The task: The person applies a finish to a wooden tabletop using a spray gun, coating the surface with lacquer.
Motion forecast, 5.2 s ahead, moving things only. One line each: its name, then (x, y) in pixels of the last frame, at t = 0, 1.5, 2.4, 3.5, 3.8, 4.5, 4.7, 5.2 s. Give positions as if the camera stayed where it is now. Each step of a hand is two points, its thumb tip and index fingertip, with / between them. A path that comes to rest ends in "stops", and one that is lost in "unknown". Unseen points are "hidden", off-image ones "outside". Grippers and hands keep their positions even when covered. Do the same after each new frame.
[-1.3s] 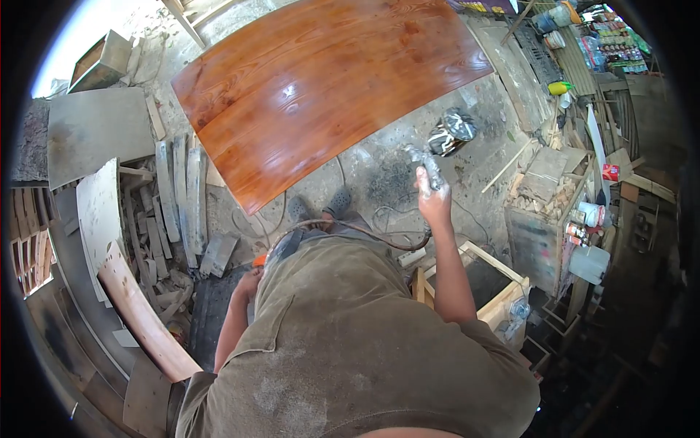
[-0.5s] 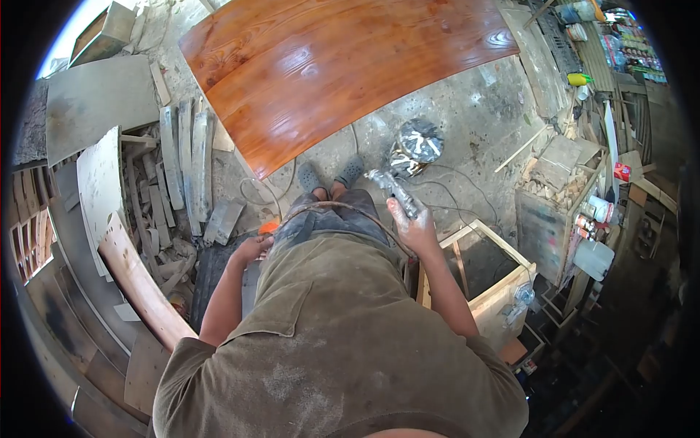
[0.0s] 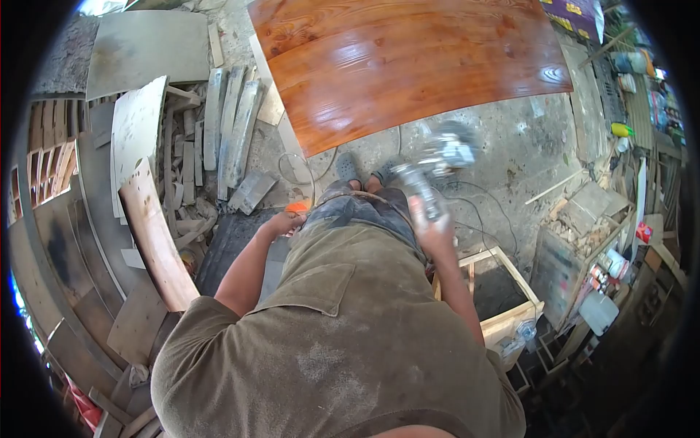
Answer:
metal spray gun with cup: (431, 170) (512, 101) (562, 54) (499, 150) (542, 208) (598, 291) (607, 289) (598, 290)
long air hose: (366, 195) (400, 176) (467, 136) (376, 151) (448, 135) (579, 274) (604, 266) (605, 268)
left hand: (307, 217)/(303, 226) (312, 204)/(308, 203) (396, 173)/(391, 172) (368, 172)/(366, 174) (402, 147)/(399, 151) (536, 180)/(532, 176) (516, 167)/(512, 168) (626, 174)/(622, 172)
right hand: (413, 199)/(417, 198) (495, 121)/(494, 133) (563, 62)/(560, 70) (515, 191)/(511, 175) (545, 233)/(545, 229) (600, 291)/(599, 290) (614, 285)/(612, 284) (605, 283)/(603, 283)

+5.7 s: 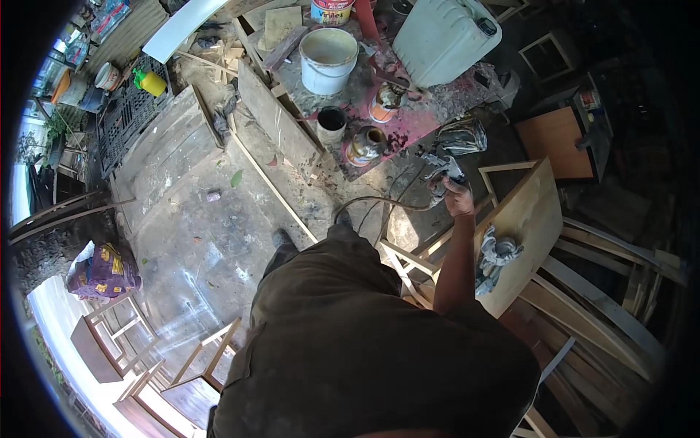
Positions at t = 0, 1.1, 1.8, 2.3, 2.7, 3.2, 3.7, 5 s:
metal spray gun with cup: (454, 151) (411, 100) (424, 97) hidden hidden hidden hidden hidden
glossy reddish-brown wooden table: (197, 400) (197, 400) (197, 400) (197, 400) (197, 400) (197, 400) (197, 400) outside
long air hose: (377, 199) (379, 184) (327, 345) (327, 345) (327, 345) (327, 345) (327, 345) hidden
left hand: (253, 313)/(259, 316) (294, 330)/(297, 332) (286, 331)/(290, 332) (301, 342)/(309, 341) (249, 369)/(255, 364) outside outside (315, 437)/(304, 431)
right hand: (446, 178)/(440, 173) (410, 115)/(418, 116) (424, 144)/(430, 146) (332, 237)/(330, 231) (252, 236)/(258, 229) (211, 290)/(214, 285) (183, 340)/(183, 337) (215, 437)/(211, 428)

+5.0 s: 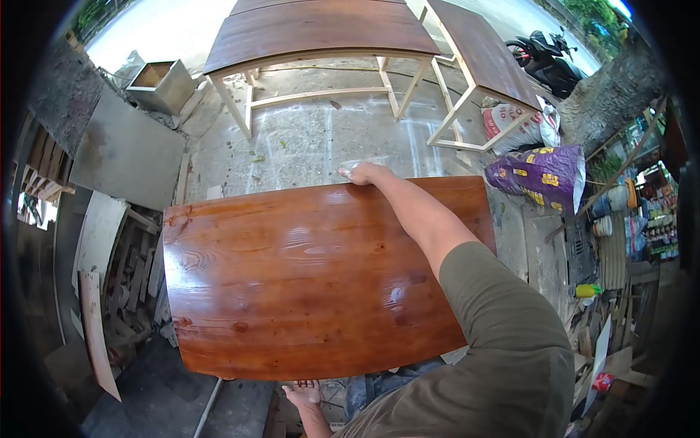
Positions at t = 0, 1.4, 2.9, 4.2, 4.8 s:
glossy reddish-brown wooden table: (323, 279) (493, 214) (529, 246) stops
long air hose: (319, 346) (319, 346) (319, 346) (319, 346) (481, 434)
left hand: (280, 387)/(295, 373) (453, 273)/(449, 266) (474, 256)/(469, 258) (492, 397)/(488, 394) (490, 406)/(484, 405)
right hand: (338, 170)/(352, 172) (573, 189)/(570, 199) (585, 277)/(585, 277) outside outside

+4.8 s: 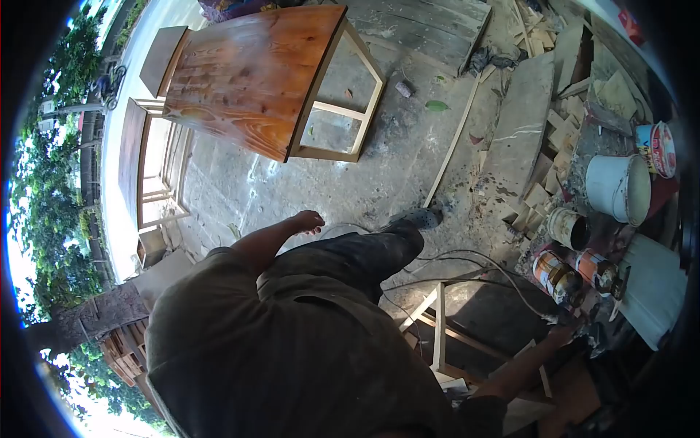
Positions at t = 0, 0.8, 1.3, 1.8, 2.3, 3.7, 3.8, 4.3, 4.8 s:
metal spray gun with cup: (593, 312) (257, 307) (254, 231) (258, 236) (253, 238) (118, 150) (123, 139) (149, 115) (153, 115)
long air hose: (465, 254) (282, 299) (296, 262) (295, 249) (291, 246) (179, 177) (179, 171) (191, 178) (197, 177)
left hand: (324, 224)/(322, 227) (251, 267)/(254, 269) (193, 260)/(196, 260) (207, 280)/(211, 281) (204, 281)/(207, 282) (176, 246)/(180, 246) (172, 239)/(175, 240) (174, 202)/(174, 203) (177, 196)/(176, 195)
right hand: (576, 316)/(583, 311) (251, 310)/(259, 304) (246, 237)/(256, 233) (249, 240)/(259, 239) (246, 244)/(255, 240) (121, 159)/(125, 158) (125, 148)/(129, 146) (150, 123)/(153, 123) (154, 122)/(156, 121)

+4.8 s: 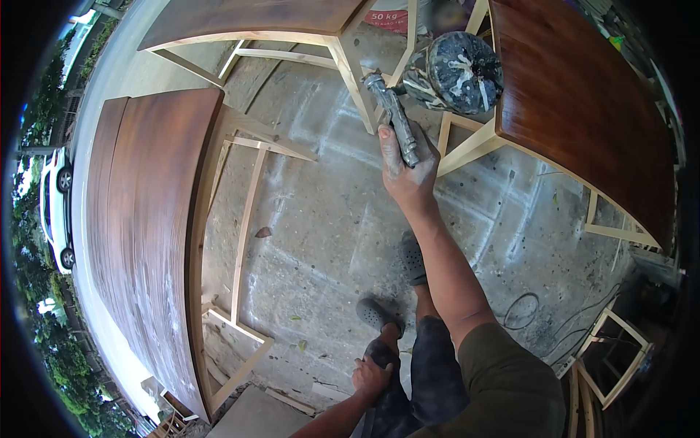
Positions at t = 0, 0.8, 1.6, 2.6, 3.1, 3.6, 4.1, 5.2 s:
metal spray gun with cup: (424, 90) (459, 88) (464, 96) (578, 376) (496, 259) (475, 263) (469, 271) (422, 428)
long air hose: (521, 311) (533, 288) (534, 281) outside (493, 378) (467, 354) (463, 355) outside
left hand: (392, 366)/(367, 361) (395, 361)/(370, 356) (399, 358)/(377, 352) (341, 410)/(318, 390) (286, 364)/(265, 340) (277, 351)/(255, 333) unknown
right hand: (381, 131)/(388, 129) (415, 126)/(418, 122) (416, 130)/(422, 122) (521, 396)/(531, 381) (438, 248)/(452, 245) (422, 235)/(437, 235) (417, 239)/(432, 240) outside/(383, 429)

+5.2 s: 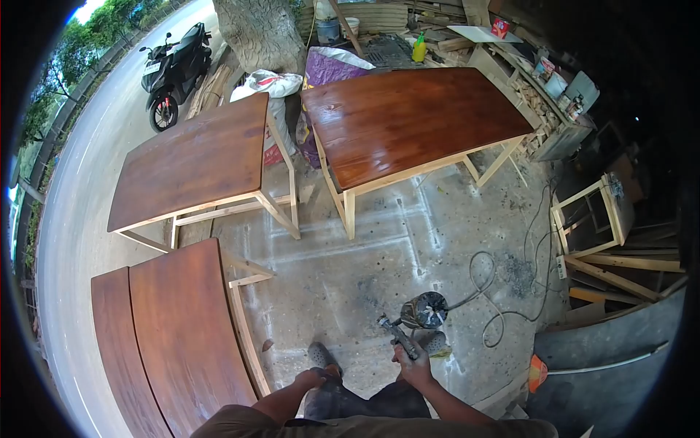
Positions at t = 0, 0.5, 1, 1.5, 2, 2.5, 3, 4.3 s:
metal spray gun with cup: (411, 322) (591, 283) (630, 260) (635, 258) (641, 216) (624, 134) (605, 119) (653, 282)
long air hose: (483, 290) (547, 301) (571, 273) (595, 237) (625, 220) (637, 188) (625, 156) (620, 235)
left hand: (326, 383)/(317, 377) (618, 345)/(615, 338) (677, 238)/(680, 234) (656, 157)/(666, 157) (639, 159)/(640, 163) (622, 133)/(619, 143) (610, 123)/(604, 125) (609, 176)/(609, 179)
right hand: (397, 348)/(396, 342) (575, 311)/(572, 307) (615, 272)/(614, 272) (621, 256)/(619, 258) (632, 213)/(630, 215) (619, 140)/(623, 139) (601, 126)/(603, 124) (650, 276)/(642, 277)

